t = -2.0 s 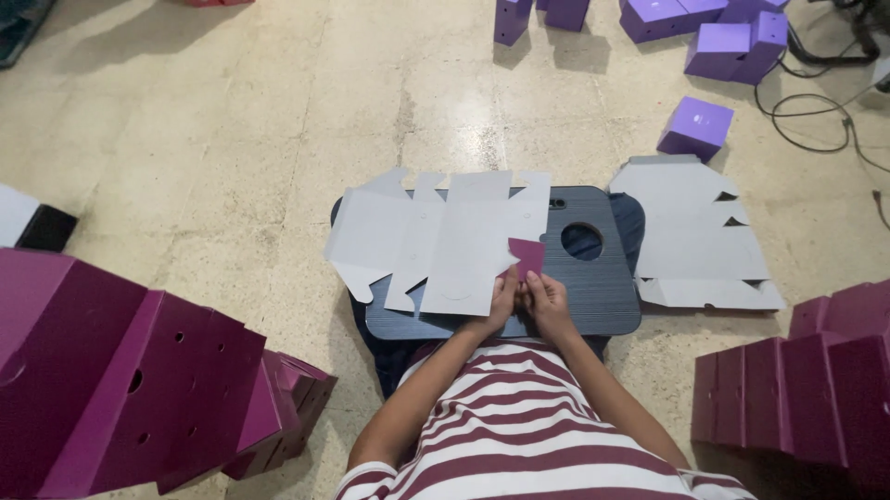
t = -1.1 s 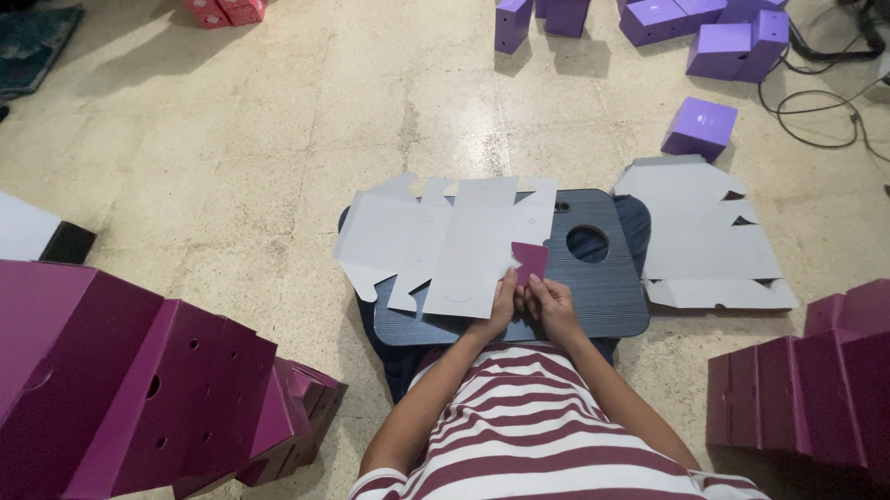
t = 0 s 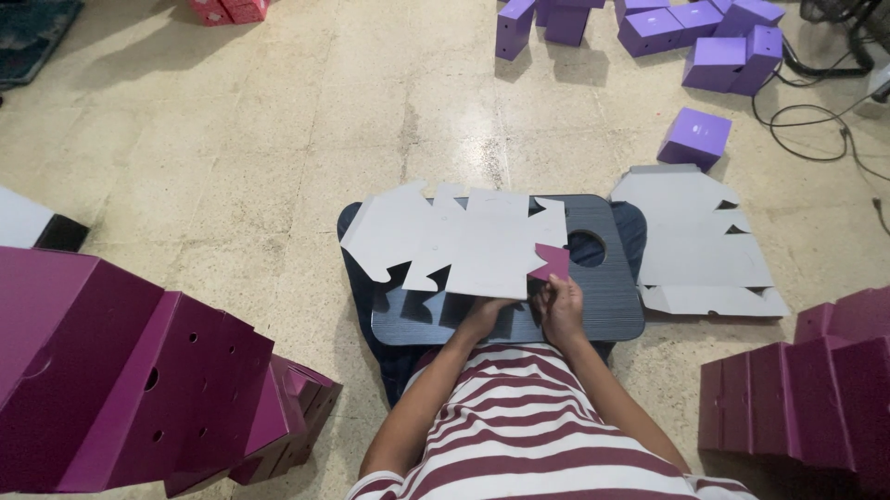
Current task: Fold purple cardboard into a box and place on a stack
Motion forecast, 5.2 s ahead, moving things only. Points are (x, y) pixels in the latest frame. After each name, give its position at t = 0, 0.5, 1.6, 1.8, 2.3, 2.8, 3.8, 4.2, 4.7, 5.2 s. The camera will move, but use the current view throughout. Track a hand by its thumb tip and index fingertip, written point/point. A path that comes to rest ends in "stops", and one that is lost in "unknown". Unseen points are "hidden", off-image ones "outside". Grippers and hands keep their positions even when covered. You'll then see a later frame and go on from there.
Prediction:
purple and white cardboard box blank: (459, 243) (459, 241) (469, 246) (469, 245) (478, 244) (487, 243) (496, 239) (502, 241) stops
left hand: (528, 295)/(524, 281) (508, 266)/(518, 285) (513, 271)/(522, 299) (514, 272)/(520, 305) (511, 269)/(521, 298) (522, 273)/(521, 297) (501, 261)/(518, 286) (514, 260)/(527, 287) (518, 264)/(519, 290) (535, 270)/(524, 272)
right hand: (550, 274)/(552, 289) (551, 276)/(551, 293) (531, 278)/(527, 302) (523, 280)/(518, 311) (535, 274)/(533, 295) (535, 274)/(529, 295) (535, 274)/(526, 296) (523, 278)/(516, 297) (530, 278)/(523, 294) (531, 275)/(525, 296)

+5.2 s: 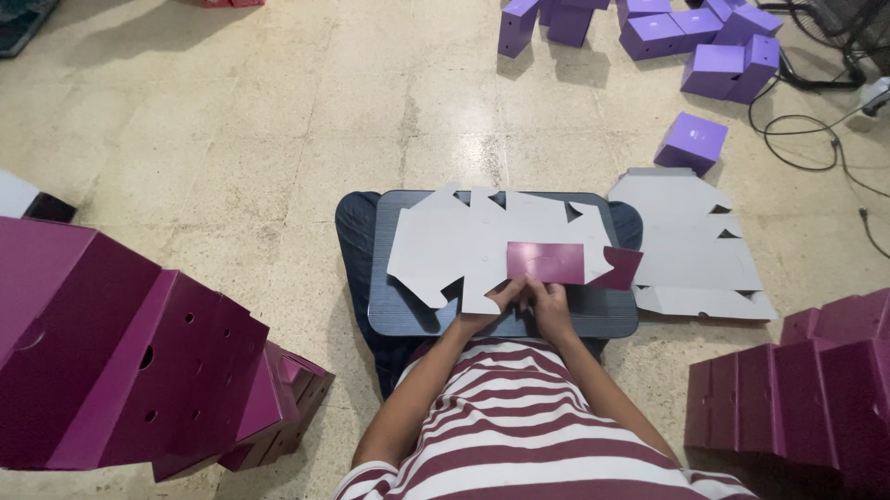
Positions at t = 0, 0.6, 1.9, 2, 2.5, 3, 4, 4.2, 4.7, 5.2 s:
purple and white cardboard box blank: (506, 240) (515, 238) (520, 233) (524, 232) (519, 233) (520, 233) (531, 235) (529, 242) (526, 236) (542, 236)
left hand: (534, 269)/(523, 272) (510, 263)/(518, 278) (501, 256)/(506, 284) (497, 249)/(506, 278) (499, 250)/(508, 274) (493, 252)/(507, 276) (501, 270)/(513, 280) (500, 271)/(510, 289) (501, 271)/(510, 283) (507, 268)/(511, 293)
right hand: (530, 275)/(523, 295) (541, 268)/(535, 278) (517, 267)/(513, 280) (517, 267)/(513, 279) (516, 262)/(510, 279) (517, 264)/(512, 281) (535, 267)/(533, 282) (534, 272)/(532, 283) (517, 272)/(521, 277) (517, 271)/(517, 280)

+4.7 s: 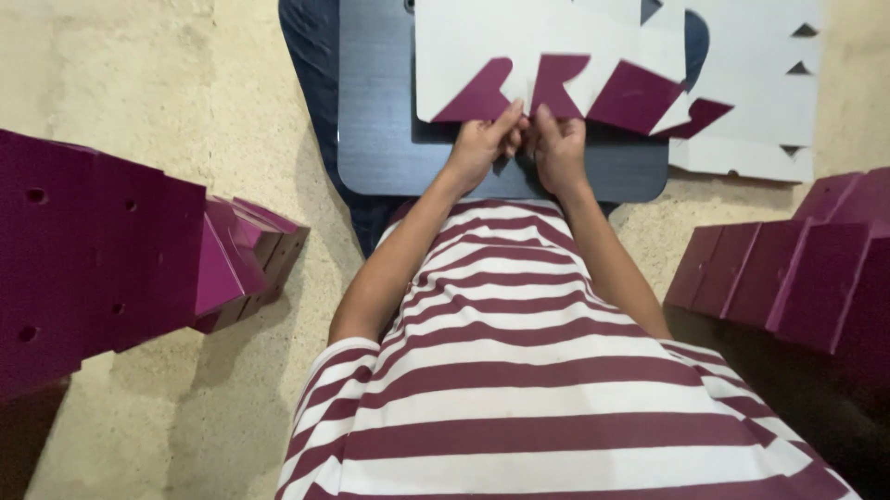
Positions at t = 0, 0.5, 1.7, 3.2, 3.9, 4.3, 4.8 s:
purple and white cardboard box blank: (560, 53) (583, 55) (611, 50) (624, 51) (510, 98) (524, 100) (572, 80)
left hand: (521, 104)/(528, 122) (528, 101)/(528, 135) (528, 88)/(533, 122) (502, 74)/(521, 114) (436, 84)/(497, 46) (449, 77)/(490, 45) (501, 92)/(487, 62)
right hand: (538, 107)/(542, 113) (539, 105)/(537, 117) (559, 90)/(550, 122) (594, 76)/(561, 97) (576, 109)/(594, 97) (635, 101)/(646, 92) (703, 92)/(697, 89)

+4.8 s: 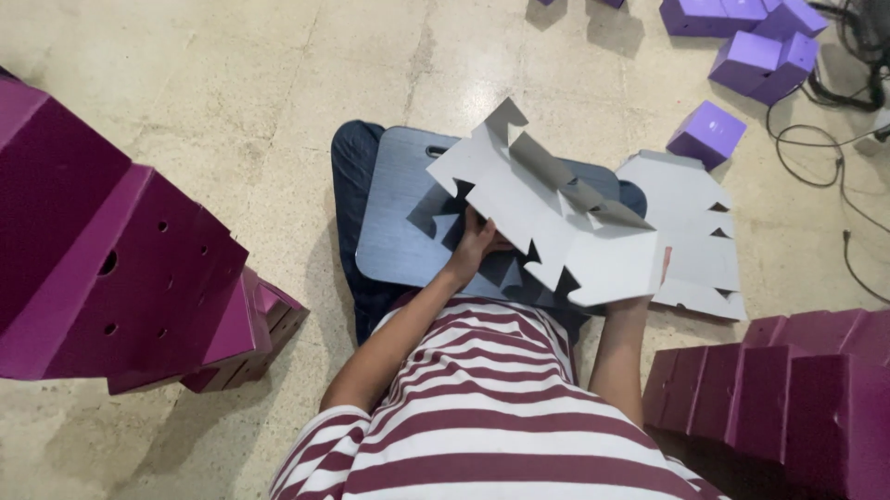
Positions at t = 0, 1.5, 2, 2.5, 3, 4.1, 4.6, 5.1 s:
purple and white cardboard box blank: (545, 217) (539, 205) (568, 220) (573, 223) (563, 217) (550, 222) (548, 211) (558, 205)
left hand: (491, 218)/(481, 197) (493, 213)/(492, 190) (497, 227)/(454, 174) (496, 219)/(475, 207) (480, 193)/(463, 188) (485, 199)/(479, 209) (486, 206)/(488, 208) (490, 212)/(494, 235)
right hand: (644, 237)/(639, 235) (515, 235)/(487, 245) (557, 251)/(527, 255) (575, 249)/(534, 260) (493, 246)/(493, 245) (481, 215)/(504, 208) (496, 212)/(489, 230) (510, 214)/(501, 234)

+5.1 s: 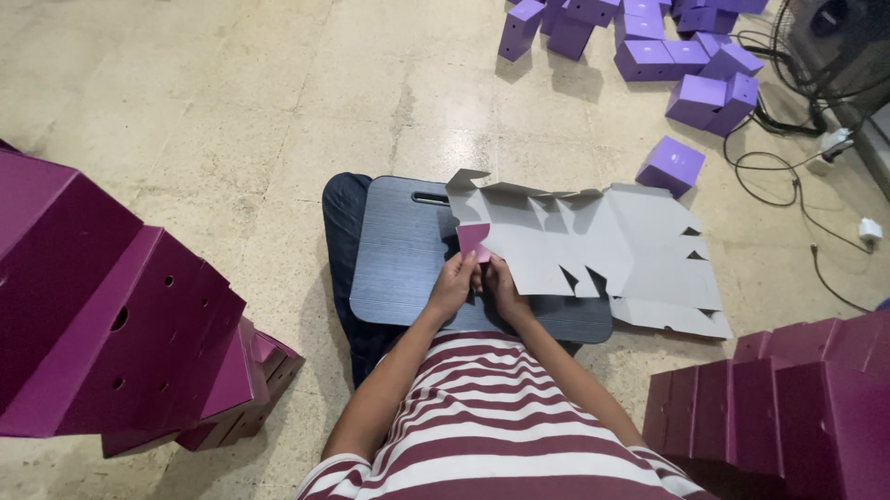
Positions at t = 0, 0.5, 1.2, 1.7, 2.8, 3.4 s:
purple and white cardboard box blank: (540, 240) (541, 242) (532, 243) (532, 228) (506, 229) (501, 218)
left hand: (476, 250)/(481, 272) (469, 246)/(471, 274) (450, 245)/(454, 269) (450, 240)/(453, 263) (451, 242)/(448, 243) (453, 251)/(440, 234)
right hand: (496, 252)/(489, 271) (490, 250)/(476, 271) (496, 260)/(476, 271) (518, 254)/(495, 240) (525, 262)/(507, 264) (522, 252)/(513, 269)

